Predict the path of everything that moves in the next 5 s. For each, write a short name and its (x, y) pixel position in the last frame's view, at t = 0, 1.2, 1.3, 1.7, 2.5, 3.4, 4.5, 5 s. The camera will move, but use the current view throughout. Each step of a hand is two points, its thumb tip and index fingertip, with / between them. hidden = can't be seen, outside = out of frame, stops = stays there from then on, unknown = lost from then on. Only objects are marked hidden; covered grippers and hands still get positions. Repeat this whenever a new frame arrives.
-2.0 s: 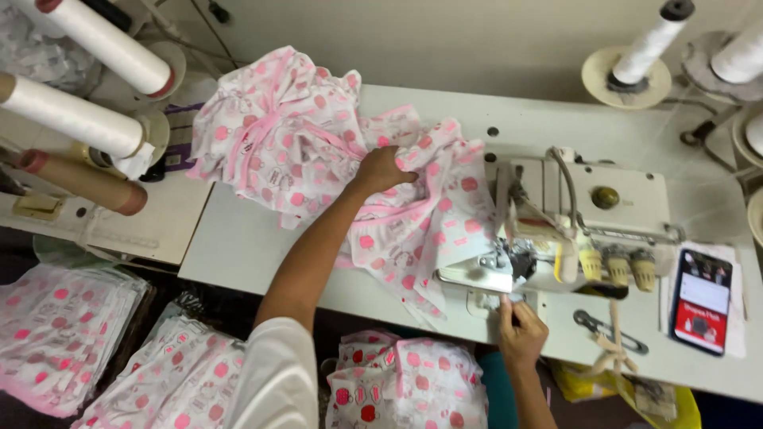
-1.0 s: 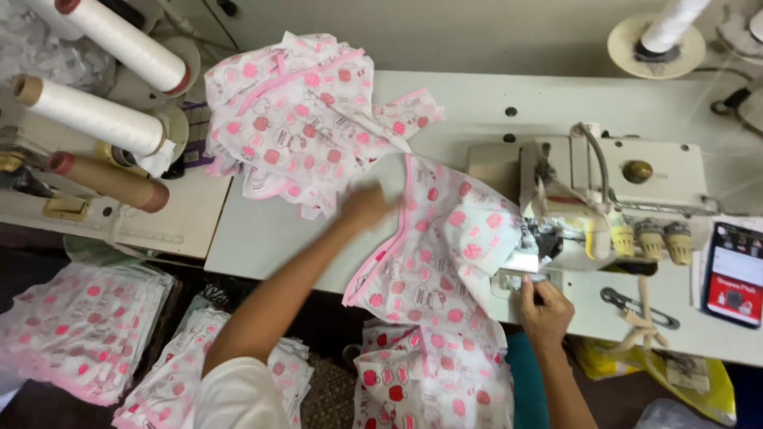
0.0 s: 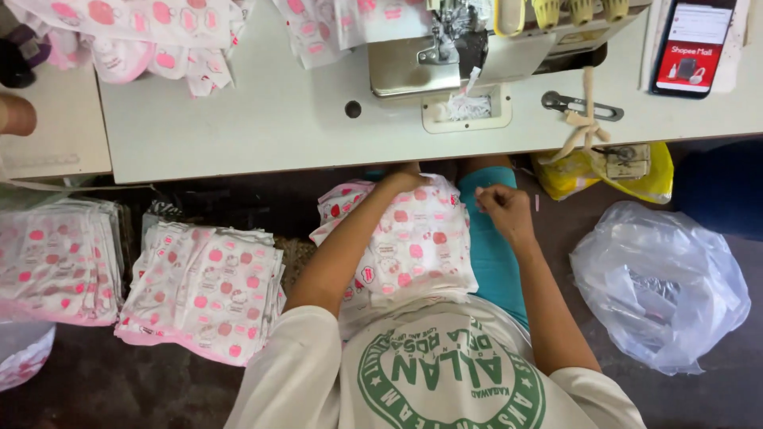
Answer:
pink apple-print garment piece: (411, 244) (406, 246) (408, 240) (409, 234) (289, 271) (407, 181) (362, 124) (386, 121)
left hand: (431, 180)/(423, 172) (446, 213)/(442, 211) (440, 192)/(432, 186) (430, 159)/(425, 156) (168, 246)/(177, 245) (286, 166)/(274, 156) (435, 86)/(436, 64) (427, 66)/(431, 50)
right hand: (478, 191)/(476, 198) (439, 182)/(441, 175) (438, 186)/(438, 177) (442, 214)/(442, 203) (384, 303)/(381, 299) (515, 226)/(524, 223) (447, 119)/(446, 125) (462, 115)/(457, 123)

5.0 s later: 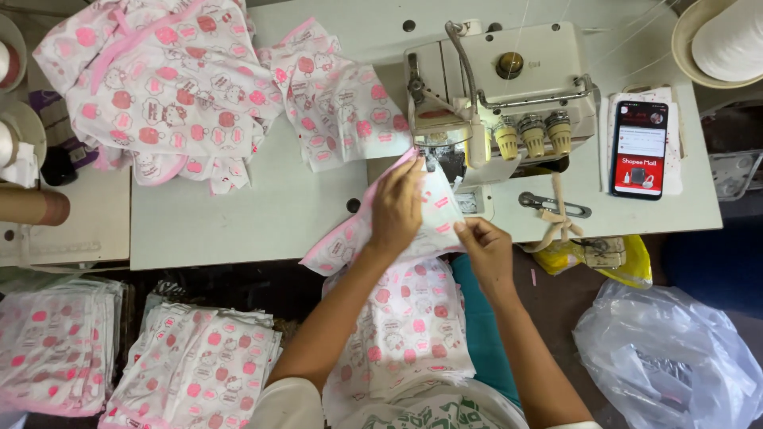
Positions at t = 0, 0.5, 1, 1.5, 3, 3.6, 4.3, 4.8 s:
pink apple-print garment piece: (387, 220) (397, 214) (353, 208) (350, 204) (332, 143) stops
pink apple-print garment piece: (405, 322) (405, 322) (405, 322) (405, 322) (405, 322) (404, 324) (381, 320) (383, 316)
left hand: (422, 182)/(425, 169) (376, 247)/(364, 224) (421, 227)/(422, 220) (418, 206)/(404, 176) (378, 243)/(384, 232) (422, 260)/(411, 255) (431, 361)/(430, 359) (430, 357)/(432, 354)
right hand: (453, 221)/(449, 226) (431, 227)/(432, 233) (423, 252)/(428, 254) (435, 263)/(445, 244) (432, 360)/(423, 348) (466, 294)/(462, 288) (417, 258)/(433, 252) (428, 249)/(438, 243)

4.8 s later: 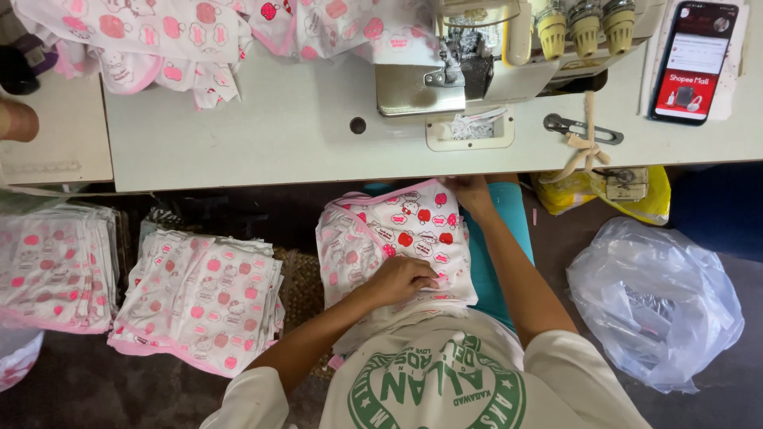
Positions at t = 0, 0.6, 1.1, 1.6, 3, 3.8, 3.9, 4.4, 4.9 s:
pink apple-print garment piece: (387, 244) (401, 258) (384, 257) (242, 363) (286, 317) (397, 222) (393, 237) (384, 164) (397, 151)
left hand: (435, 284)/(436, 282) (434, 208)/(429, 200) (389, 172)/(384, 166) (124, 309)/(110, 298) (179, 266)/(174, 235) (301, 190)/(290, 176) (298, 192)/(283, 179) (421, 65)/(419, 50) (474, 122)/(480, 117)
right hand: (436, 177)/(447, 171) (444, 200)/(450, 195) (433, 238)/(431, 250) (412, 344)/(401, 319) (436, 276)/(438, 267) (529, 239)/(543, 236) (517, 248)/(529, 244) (465, 182)/(482, 162) (454, 152)/(458, 146)

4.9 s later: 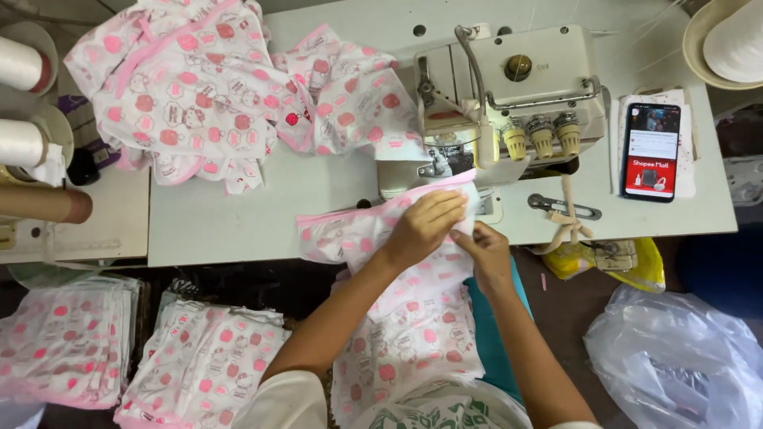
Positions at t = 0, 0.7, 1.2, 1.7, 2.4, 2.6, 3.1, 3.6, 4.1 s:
pink apple-print garment piece: (399, 238) (394, 237) (396, 226) (362, 207) (363, 158) (359, 133) (354, 143) (350, 149) (350, 149)
left hand: (463, 215)/(468, 210) (446, 205)/(444, 183) (407, 156)/(410, 145) (314, 189)/(296, 165) (418, 141)/(404, 109) (407, 104)/(392, 78) (351, 185)/(336, 170) (418, 301)/(423, 300) (437, 284)/(439, 281)
right hand: (452, 234)/(455, 228) (454, 228)/(454, 224) (442, 224)/(447, 224) (431, 239)/(433, 238) (447, 201)/(449, 209) (445, 186)/(459, 215) (493, 265)/(500, 291) (439, 366)/(441, 360) (464, 344)/(460, 339)

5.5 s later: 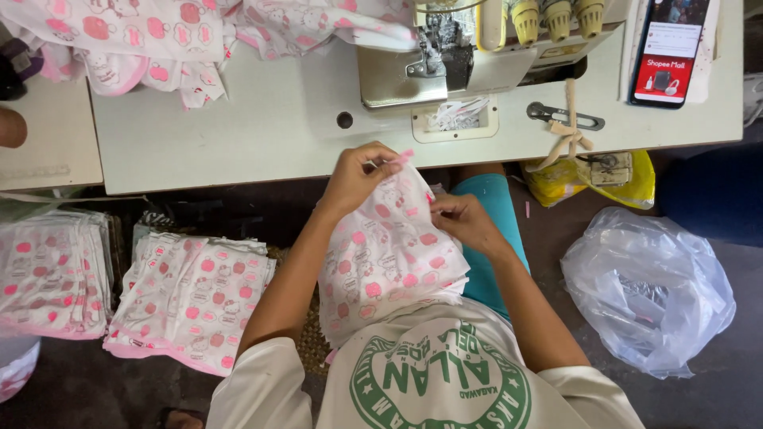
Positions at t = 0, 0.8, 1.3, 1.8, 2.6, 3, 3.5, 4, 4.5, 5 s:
pink apple-print garment piece: (387, 244) (261, 227) (341, 197) (363, 153) (382, 130) (369, 120) (375, 107) (310, 102) (327, 91) (317, 12)
left hand: (404, 167)/(404, 161) (119, 211)/(134, 188) (252, 147)/(244, 136) (349, 6)/outside (452, 110)/(460, 101) (429, 97)/(427, 71) (384, 37)/(387, 20) (258, 78)/(233, 48) (409, 84)/(391, 43) outside
right hand: (426, 222)/(422, 215) (418, 240)/(415, 241) (487, 211)/(493, 212) (471, 235)/(491, 224) (452, 138)/(449, 140) (448, 129)/(448, 126) (426, 129)/(428, 130) (407, 152)/(408, 154) (430, 162)/(428, 166) (426, 87)/(437, 121)

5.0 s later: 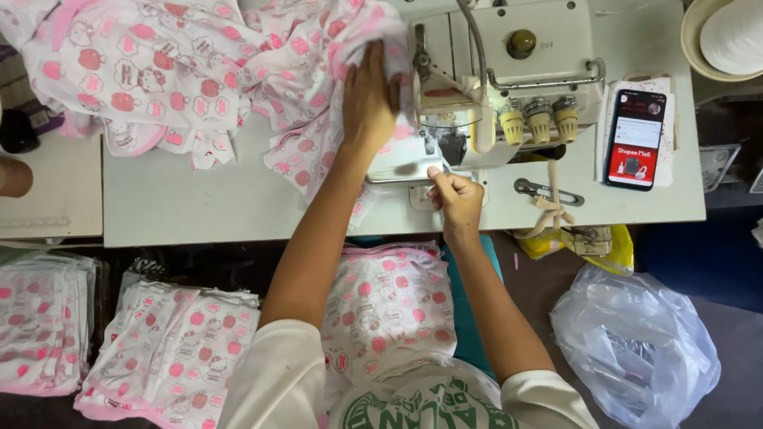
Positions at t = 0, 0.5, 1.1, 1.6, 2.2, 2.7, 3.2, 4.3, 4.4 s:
pink apple-print garment piece: (340, 113) (333, 120) (329, 140) stops
pink apple-print garment piece: (391, 304) (391, 304) (385, 315) (381, 312) (394, 320) (391, 309) (359, 335) (372, 305) (381, 257)
left hand: (396, 69)/(376, 41) (322, 156)/(316, 149) (412, 272)/(408, 266) (420, 297)/(428, 292) (438, 277)/(432, 267) (417, 233)/(418, 228) (336, 280)/(330, 278) (325, 187)/(302, 184) (407, 129)/(399, 125)
right hand: (431, 170)/(440, 200) (470, 259)/(470, 281) (425, 371)/(416, 359) (437, 250)/(441, 248) (441, 271)/(441, 263) (439, 279)/(439, 292) (423, 360)/(435, 355) (449, 349)/(462, 350) (451, 267)/(460, 264)

